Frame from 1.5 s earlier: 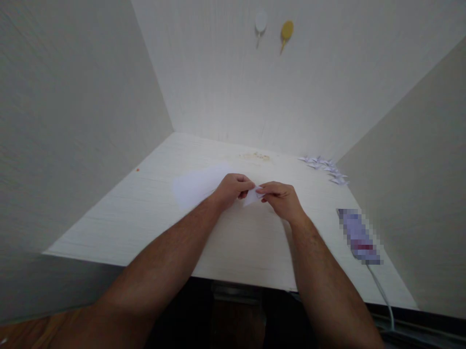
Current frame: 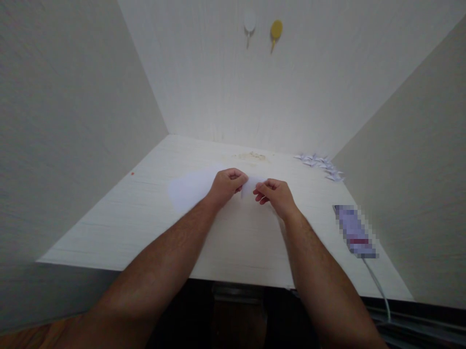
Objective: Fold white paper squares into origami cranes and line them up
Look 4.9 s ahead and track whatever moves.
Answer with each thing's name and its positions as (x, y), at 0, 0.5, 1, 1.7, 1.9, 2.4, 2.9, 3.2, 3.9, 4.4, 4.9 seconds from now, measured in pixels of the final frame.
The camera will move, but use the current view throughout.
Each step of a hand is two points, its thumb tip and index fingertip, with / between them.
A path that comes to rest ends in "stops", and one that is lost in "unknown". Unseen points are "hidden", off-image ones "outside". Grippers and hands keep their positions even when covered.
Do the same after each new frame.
left hand: (249, 178)/(245, 181) (254, 184)/(253, 182) (255, 184)/(258, 180) (255, 184)/(259, 180) (256, 185)/(260, 180) (259, 191)/(260, 182) (257, 185)/(252, 185) (257, 184)/(252, 186) (256, 183)/(251, 187) (258, 182)/(256, 177) (254, 177)/(256, 183)

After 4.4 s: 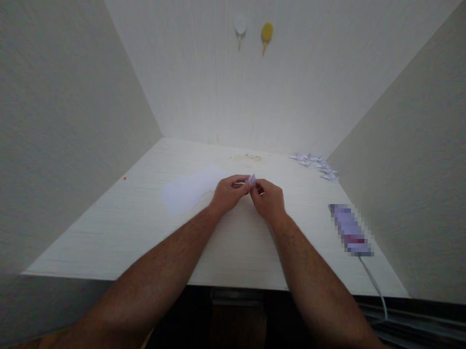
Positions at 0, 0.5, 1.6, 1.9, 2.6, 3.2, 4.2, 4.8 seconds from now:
small folded white paper: (251, 182) (252, 188) (250, 192) (248, 188) (253, 182) (252, 181) (249, 182) (247, 181)
right hand: (252, 187)/(248, 185) (256, 188)/(249, 185) (256, 186)/(252, 183) (254, 183)/(253, 183) (255, 182)/(257, 180) (253, 183)/(254, 182) (253, 182)/(254, 186) (256, 180)/(259, 181)

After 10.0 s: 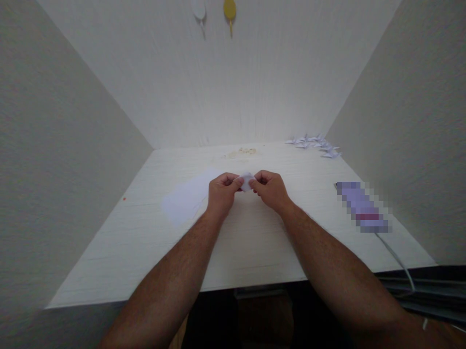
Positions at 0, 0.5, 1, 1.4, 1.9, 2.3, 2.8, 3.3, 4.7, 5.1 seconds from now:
small folded white paper: (246, 181) (251, 190) (250, 190) (252, 185) (253, 185) (246, 185) (244, 187) (244, 189) (252, 187) (252, 187)
left hand: (244, 178)/(241, 181) (255, 184)/(248, 188) (253, 184)/(246, 187) (250, 186)/(245, 186) (250, 188)/(248, 187) (244, 178)/(240, 183) (243, 179)/(241, 175) (245, 180)/(244, 178) (250, 197)/(253, 178) (251, 196)/(254, 178)
right hand: (250, 181)/(255, 186) (248, 183)/(249, 184) (250, 181)/(252, 185) (253, 175)/(255, 179) (252, 177)/(254, 181) (254, 178)/(250, 175) (252, 184)/(246, 178) (255, 187)/(246, 182) (255, 185)/(259, 186) (254, 185)/(259, 185)

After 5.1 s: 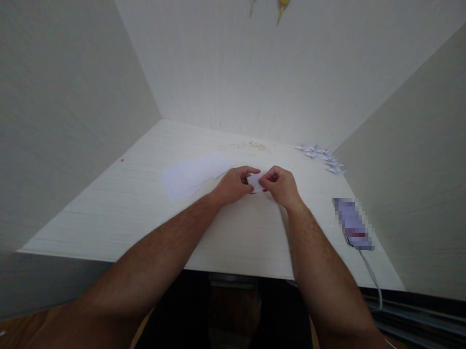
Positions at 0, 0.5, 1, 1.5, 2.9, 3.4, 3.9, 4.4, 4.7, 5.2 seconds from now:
small folded white paper: (256, 181) (254, 182) (254, 182) (263, 177) (252, 190) (257, 180) (250, 174) (253, 174) (251, 174) (250, 177)
left hand: (253, 190)/(260, 173) (256, 190)/(258, 178) (257, 190)/(255, 179) (254, 197)/(257, 183) (257, 181)/(255, 178) (256, 183)/(252, 182) (255, 179)/(253, 177) (255, 172)/(253, 177) (256, 173)/(255, 177) (251, 168)/(251, 178)
right hand: (259, 180)/(264, 181) (257, 182)/(264, 180) (257, 182)/(266, 180) (266, 174)/(276, 173) (252, 181)/(258, 190) (261, 172)/(268, 164) (259, 174)/(262, 174) (259, 173)/(264, 171) (257, 174)/(260, 170) (258, 176)/(252, 175)

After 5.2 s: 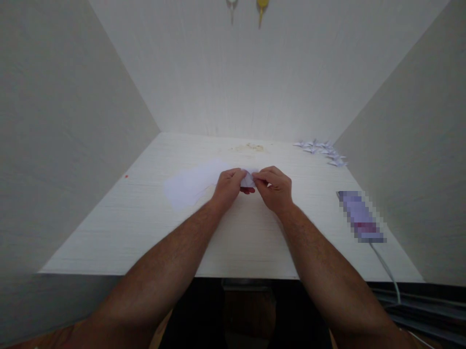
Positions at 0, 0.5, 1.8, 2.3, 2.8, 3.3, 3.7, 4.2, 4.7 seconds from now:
right hand: (257, 178)/(250, 178) (254, 181)/(248, 182) (252, 177)/(258, 181) (251, 177)/(256, 182) (253, 180)/(256, 184) (254, 180)/(257, 184) (251, 179)/(254, 183) (254, 177)/(262, 174) (253, 175)/(260, 171)

